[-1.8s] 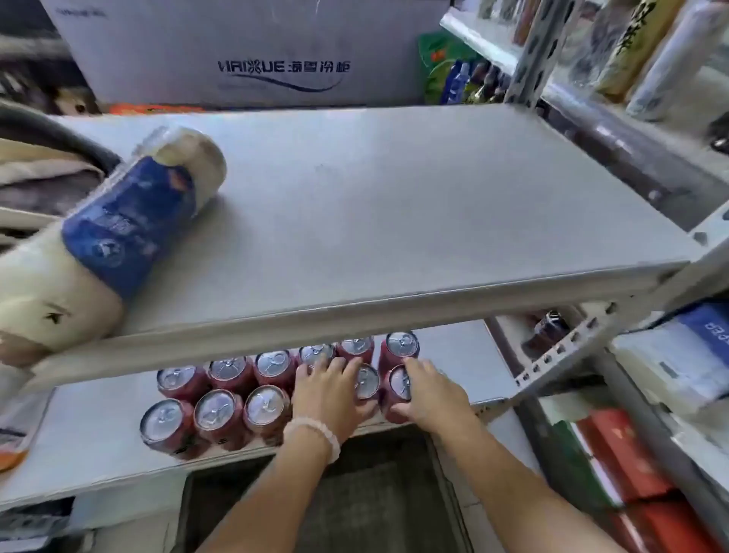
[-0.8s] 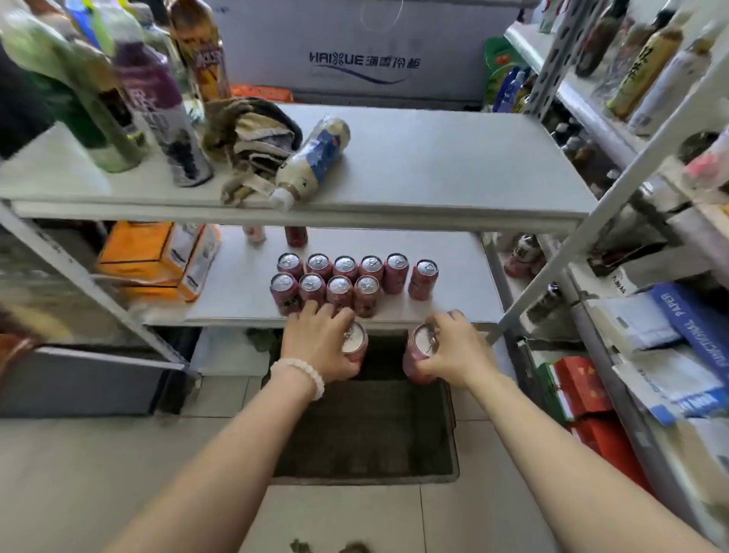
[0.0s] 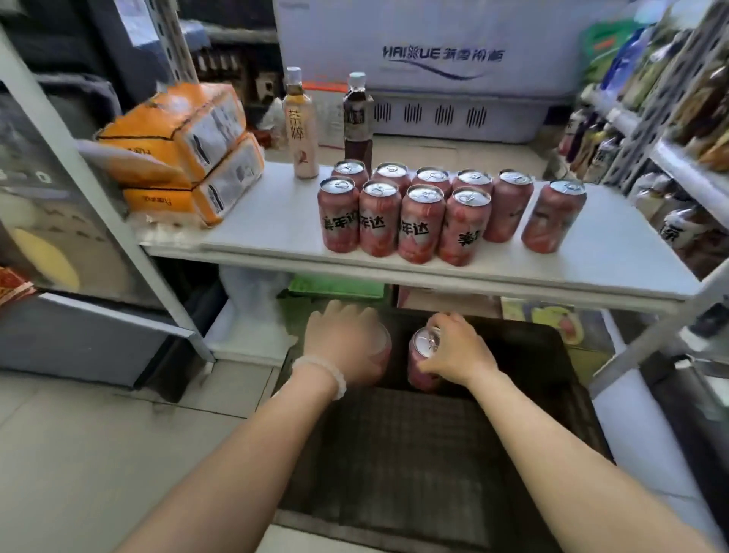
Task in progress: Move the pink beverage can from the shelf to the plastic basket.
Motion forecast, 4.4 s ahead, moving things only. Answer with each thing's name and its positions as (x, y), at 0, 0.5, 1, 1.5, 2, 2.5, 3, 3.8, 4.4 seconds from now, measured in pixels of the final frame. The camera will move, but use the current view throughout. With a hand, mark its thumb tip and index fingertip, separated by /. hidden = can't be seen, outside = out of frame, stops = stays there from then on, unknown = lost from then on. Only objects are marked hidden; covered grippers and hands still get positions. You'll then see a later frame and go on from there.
pink beverage can: (377, 348) (391, 398) (375, 384) stops
pink beverage can: (425, 358) (417, 399) (396, 386) stops
pink beverage can: (420, 225) (420, 225) (420, 225) (420, 225) (420, 225) (421, 227) (440, 284) (432, 389) (428, 393)
pink beverage can: (464, 227) (464, 227) (464, 227) (464, 227) (464, 227) (460, 229) (485, 303) (457, 395) (454, 398)
left hand: (386, 359)/(374, 316) (393, 402)/(382, 378) (379, 390)/(371, 363) (392, 348)/(385, 333) (457, 207)/(438, 179) (439, 221)/(427, 172) (459, 288)/(449, 243) (439, 398)/(436, 367) (425, 411)/(423, 390)
right hand: (416, 365)/(426, 326) (408, 408)/(416, 383) (387, 395)/(399, 369) (408, 350)/(414, 340) (456, 211)/(467, 198) (461, 217)/(476, 186) (481, 298)/(496, 260) (446, 402)/(465, 383) (445, 408)/(459, 387)

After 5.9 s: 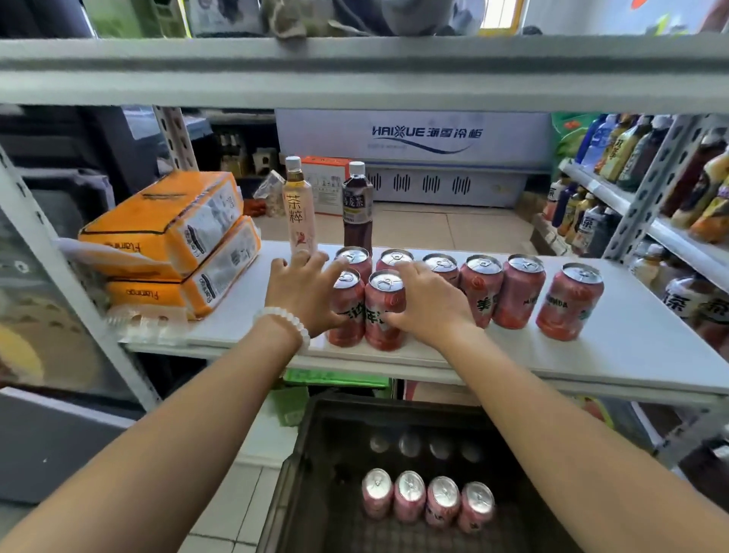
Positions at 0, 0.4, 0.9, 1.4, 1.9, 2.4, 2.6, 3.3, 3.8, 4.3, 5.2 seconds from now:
pink beverage can: (346, 308) (348, 314) (389, 433) (388, 541) (382, 535) (383, 528) (374, 528) stops
pink beverage can: (385, 310) (388, 316) (448, 420) (437, 531) (406, 536) stops
pink beverage can: (353, 260) (353, 260) (353, 260) (353, 260) (353, 260) (353, 260) (353, 260) (354, 285) (354, 294) (354, 322) (443, 550)
pink beverage can: (395, 260) (395, 260) (395, 260) (395, 260) (395, 260) (395, 260) (395, 260) (392, 296) (388, 302) (398, 316) outside
left hand: (352, 311)/(345, 254) (356, 325)/(346, 271) (405, 456)/(395, 384) (399, 550)/(393, 493) outside/(373, 526) (388, 547)/(380, 501) (394, 488)/(381, 462) (373, 264)/(362, 228) (373, 278)/(357, 250) (378, 327)/(360, 281) outside/(443, 515)
right hand: (382, 311)/(395, 263) (386, 320)/(403, 283) (445, 455)/(462, 395) outside/(452, 503) outside/(411, 507) (400, 543)/(409, 501) (406, 488)/(413, 460) (391, 272)/(398, 236) (397, 280)/(394, 259) (405, 331)/(411, 284) outside/(489, 532)

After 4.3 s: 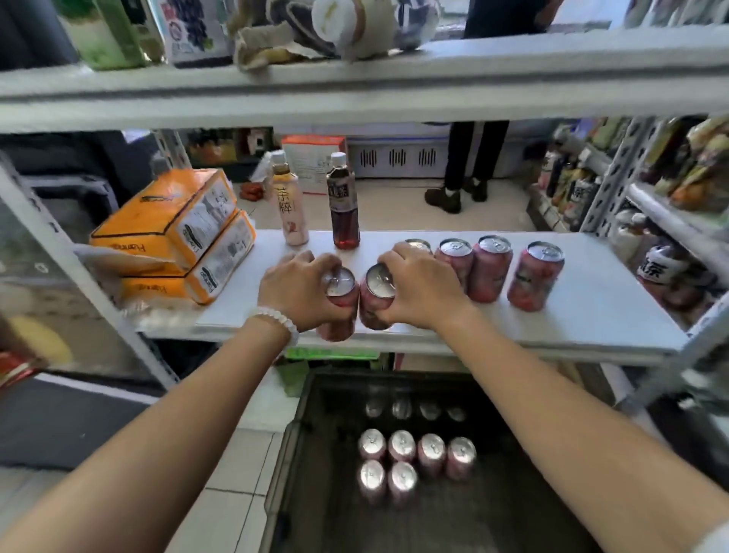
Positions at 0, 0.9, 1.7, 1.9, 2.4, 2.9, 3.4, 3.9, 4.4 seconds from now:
pink beverage can: (338, 303) (428, 493) (438, 486) (432, 482) stops
pink beverage can: (378, 296) (467, 501) (463, 484) stops
pink beverage can: (417, 247) (417, 247) (417, 247) (417, 247) (417, 247) (414, 272) (409, 281) (395, 427) (372, 521)
pink beverage can: (454, 262) (454, 262) (454, 262) (454, 262) (454, 262) (447, 276) (446, 277) (451, 432) (423, 519)
left hand: (355, 308)/(339, 268) (439, 511)/(428, 464) (447, 491)/(435, 456) (433, 463)/(421, 440) (432, 286)/(414, 280) (431, 265)/(419, 234) (426, 277)/(414, 249) (412, 437)/(400, 388) (377, 540)/(369, 493)
right hand: (377, 311)/(383, 268) (459, 516)/(467, 476) (455, 493)/(463, 462) (463, 467)/(469, 454) (464, 276)/(472, 271) (451, 265)/(449, 243) (450, 276)/(450, 242) (450, 451)/(454, 399) (423, 542)/(422, 499)

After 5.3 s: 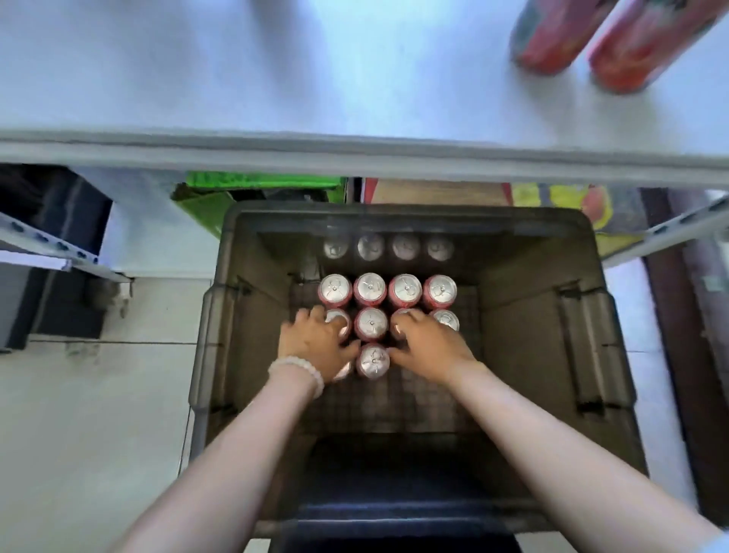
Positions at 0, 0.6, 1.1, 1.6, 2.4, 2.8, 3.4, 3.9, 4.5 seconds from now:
pink beverage can: (558, 34) (558, 34) (579, 5) (644, 47) (435, 362) (418, 360) (412, 379) stops
pink beverage can: (649, 43) (649, 43) (599, 53) (668, 67) (466, 349) (442, 359) (448, 375) stops
left hand: (358, 338)/(340, 321) (642, 55)/(581, 15) outside (710, 67)/outside (451, 382)/(440, 327) (425, 377)/(417, 332) (416, 370)/(412, 333) (442, 478)/(421, 435) unknown
right hand: (386, 347)/(393, 321) (656, 72)/(654, 43) outside outside (460, 383)/(471, 336) (438, 380)/(445, 340) (452, 363)/(448, 336) (488, 470)/(489, 427) unknown

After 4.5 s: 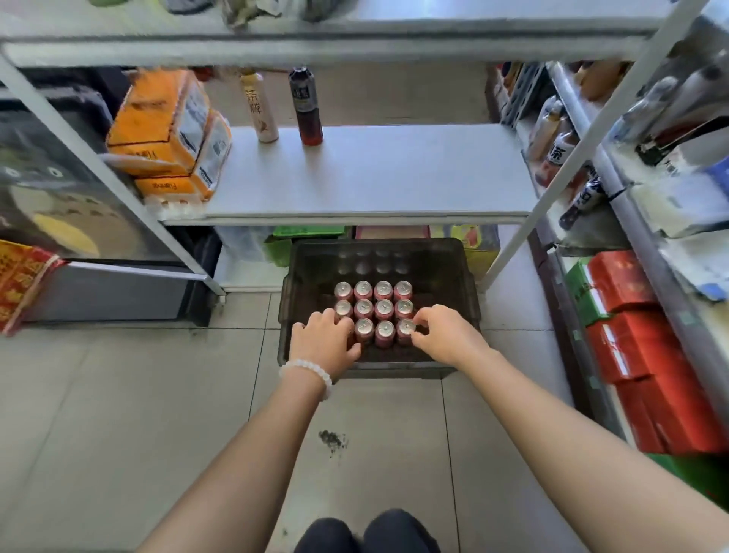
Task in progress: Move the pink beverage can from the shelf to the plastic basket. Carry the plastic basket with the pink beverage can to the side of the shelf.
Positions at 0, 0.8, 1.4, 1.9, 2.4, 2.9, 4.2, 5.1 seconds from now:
dark translucent plastic basket: (379, 306) (379, 306) (379, 306) (381, 305) (385, 315) (416, 342) outside outside
left hand: (360, 337)/(349, 326) (374, 250)/(363, 240) (349, 275)/(339, 262) (305, 296)/(286, 277) (290, 292)/(276, 278) (259, 301)/(228, 281) unknown
right hand: (411, 327)/(411, 317) (468, 241)/(471, 233) (453, 277)/(460, 265) (455, 289)/(473, 274) (467, 287)/(481, 276) (544, 275)/(557, 261) outside outside

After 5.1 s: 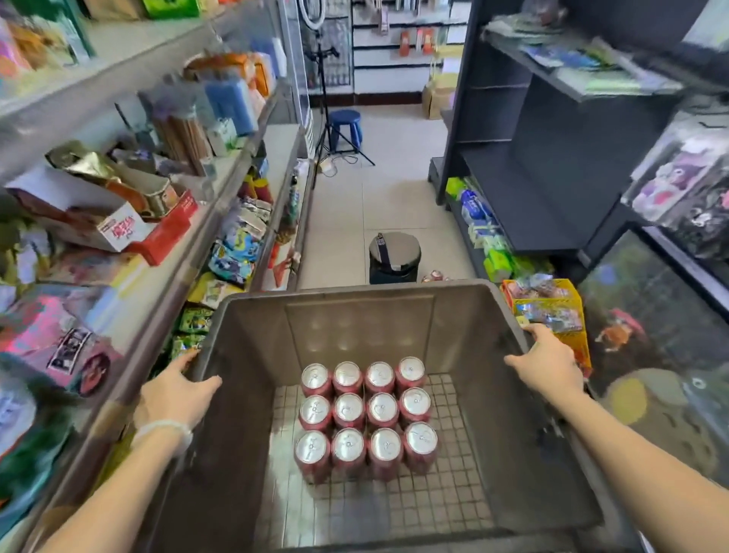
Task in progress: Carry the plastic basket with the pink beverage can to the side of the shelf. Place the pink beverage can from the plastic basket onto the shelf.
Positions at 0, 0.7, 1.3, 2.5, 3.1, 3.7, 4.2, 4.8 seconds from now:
dark translucent plastic basket: (370, 428) (344, 226) (350, 154) (413, 117) (425, 158) (421, 193) stops
left hand: (220, 373)/(196, 349) (260, 191)/(248, 183) (293, 127)/(285, 122) (402, 96)/(404, 92) (423, 139)/(427, 136) (421, 172)/(424, 169) (425, 159)/(429, 159) (425, 118)/(428, 119)
right hand: (502, 354)/(522, 328) (426, 191)/(440, 179) (411, 135)/(424, 130) (451, 128)/(463, 130) (449, 172)/(458, 175) (438, 211)/(444, 215) (438, 178)/(447, 182) (440, 124)/(447, 130)

